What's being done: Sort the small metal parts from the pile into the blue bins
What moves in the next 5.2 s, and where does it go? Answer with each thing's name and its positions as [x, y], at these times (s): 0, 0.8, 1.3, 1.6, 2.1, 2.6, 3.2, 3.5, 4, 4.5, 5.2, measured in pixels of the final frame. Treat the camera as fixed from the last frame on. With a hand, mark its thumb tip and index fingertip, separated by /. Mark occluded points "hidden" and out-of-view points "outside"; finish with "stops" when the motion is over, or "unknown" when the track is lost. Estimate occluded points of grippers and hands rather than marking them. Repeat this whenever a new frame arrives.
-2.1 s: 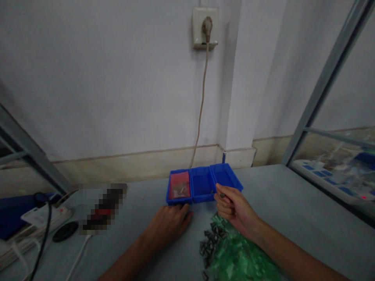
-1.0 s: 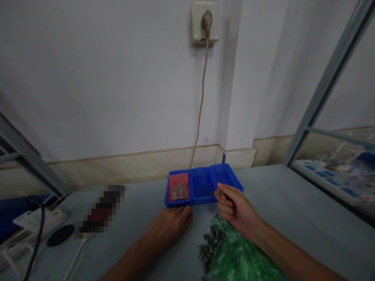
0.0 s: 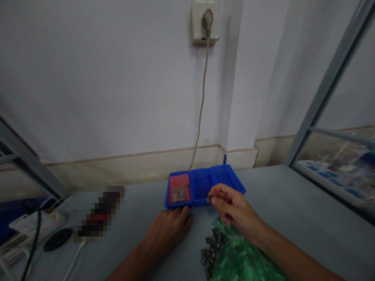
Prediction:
small dark metal part: [210, 199] [222, 198] [222, 199] [222, 198] [219, 196] [210, 197] [219, 197] [224, 194] [222, 191] [212, 195] [222, 193]
right hand: [211, 198]/[210, 197] [219, 188]/[226, 205] [219, 188]/[226, 205] [219, 188]/[226, 205] [218, 187]/[221, 203] [212, 196]/[212, 196] [216, 189]/[216, 202] [220, 184]/[227, 202] [221, 185]/[220, 197] [214, 198]/[216, 195] [221, 186]/[221, 199]

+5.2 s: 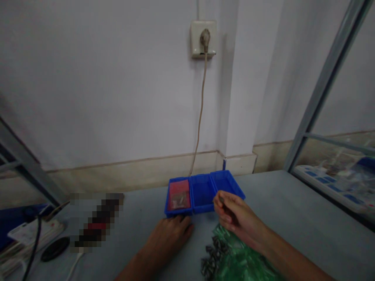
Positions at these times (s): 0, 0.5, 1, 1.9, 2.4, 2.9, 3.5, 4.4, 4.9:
small dark metal part: [221, 200] [222, 201] [212, 203] [223, 203] [221, 203] [211, 204] [220, 207] [207, 207] [209, 212]
right hand: [220, 193]/[220, 206] [219, 194]/[222, 208] [213, 207]/[214, 203] [219, 194]/[228, 212] [218, 196]/[220, 210] [211, 208]/[214, 204] [217, 199]/[219, 216] [208, 212]/[211, 209] [210, 212]/[208, 209]

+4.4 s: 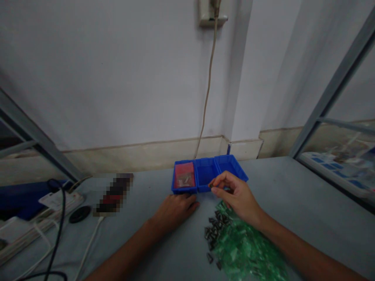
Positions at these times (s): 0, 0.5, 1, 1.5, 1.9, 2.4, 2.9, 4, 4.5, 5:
small dark metal part: [211, 185] [213, 189] [226, 184] [222, 182] [215, 184] [217, 181] hidden [217, 183] stops
small dark metal part: hidden hidden hidden hidden hidden hidden hidden hidden [212, 189] [219, 181]
right hand: [212, 189]/[214, 186] [214, 188]/[212, 186] [221, 176]/[231, 194] [220, 178]/[222, 187] [217, 182]/[216, 183] [220, 183]/[214, 180] [220, 185]/[213, 180] [209, 216]/[212, 216] [210, 187]/[213, 192] [219, 177]/[214, 180]

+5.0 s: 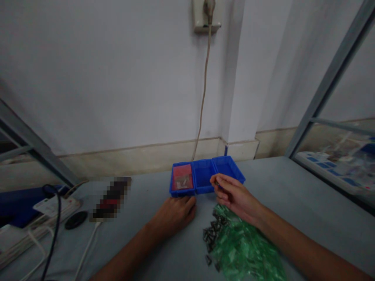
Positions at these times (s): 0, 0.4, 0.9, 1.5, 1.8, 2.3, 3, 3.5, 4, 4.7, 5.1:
small dark metal part: [216, 182] [213, 186] [220, 190] [211, 188] [212, 185] [221, 184] [225, 180] [226, 179] [224, 181] [211, 197] [220, 179]
left hand: [194, 208]/[193, 208] [193, 207]/[193, 207] [194, 207]/[194, 207] [195, 208]/[194, 207] [195, 208]/[194, 207] [195, 208]/[194, 207] [197, 210]/[195, 211] [201, 221]/[197, 214] [205, 227]/[201, 216] [203, 219]/[200, 215] [203, 215]/[199, 214]
right hand: [216, 178]/[212, 182] [213, 189]/[211, 185] [215, 182]/[213, 189] [210, 190]/[211, 186] [212, 186]/[211, 184] [218, 176]/[223, 191] [222, 171]/[229, 187] [222, 171]/[230, 187] [222, 170]/[229, 189] [206, 184]/[214, 201] [216, 168]/[221, 184]

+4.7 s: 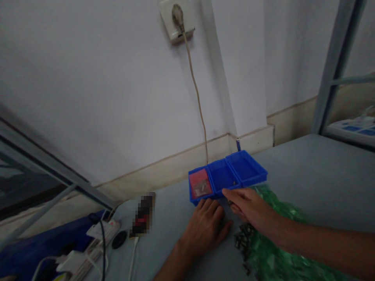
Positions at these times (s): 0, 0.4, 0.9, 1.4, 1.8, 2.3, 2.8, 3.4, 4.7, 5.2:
small dark metal part: [229, 201] [234, 180] [220, 186] [214, 186] [227, 184] [231, 185] [229, 183] [237, 181] [230, 182] [232, 177]
left hand: [229, 224]/[224, 220] [227, 219]/[223, 219] [233, 226]/[222, 218] [244, 243]/[232, 227] [238, 225]/[232, 224] [236, 228]/[229, 223] [231, 222]/[229, 220] [228, 216]/[225, 217] [222, 224]/[223, 221] [236, 253]/[237, 228]
right hand: [220, 188]/[233, 204] [227, 169]/[237, 184] [214, 177]/[227, 191] [213, 179]/[218, 184] [226, 179]/[229, 186] [229, 181]/[234, 189] [230, 183]/[230, 182] [231, 173]/[243, 186] [230, 182]/[228, 182] [233, 177]/[229, 175]

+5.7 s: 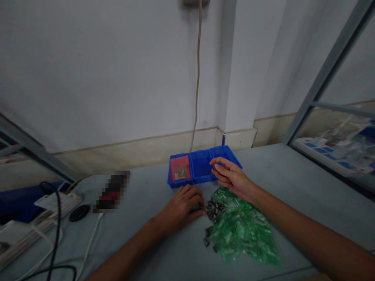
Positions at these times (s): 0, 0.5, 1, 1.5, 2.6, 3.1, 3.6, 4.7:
left hand: [206, 213]/[205, 208] [206, 210]/[204, 201] [206, 210]/[205, 207] [196, 197]/[196, 197] [208, 211]/[213, 208] [204, 204]/[207, 202] [206, 208]/[208, 206] [206, 210]/[208, 209]

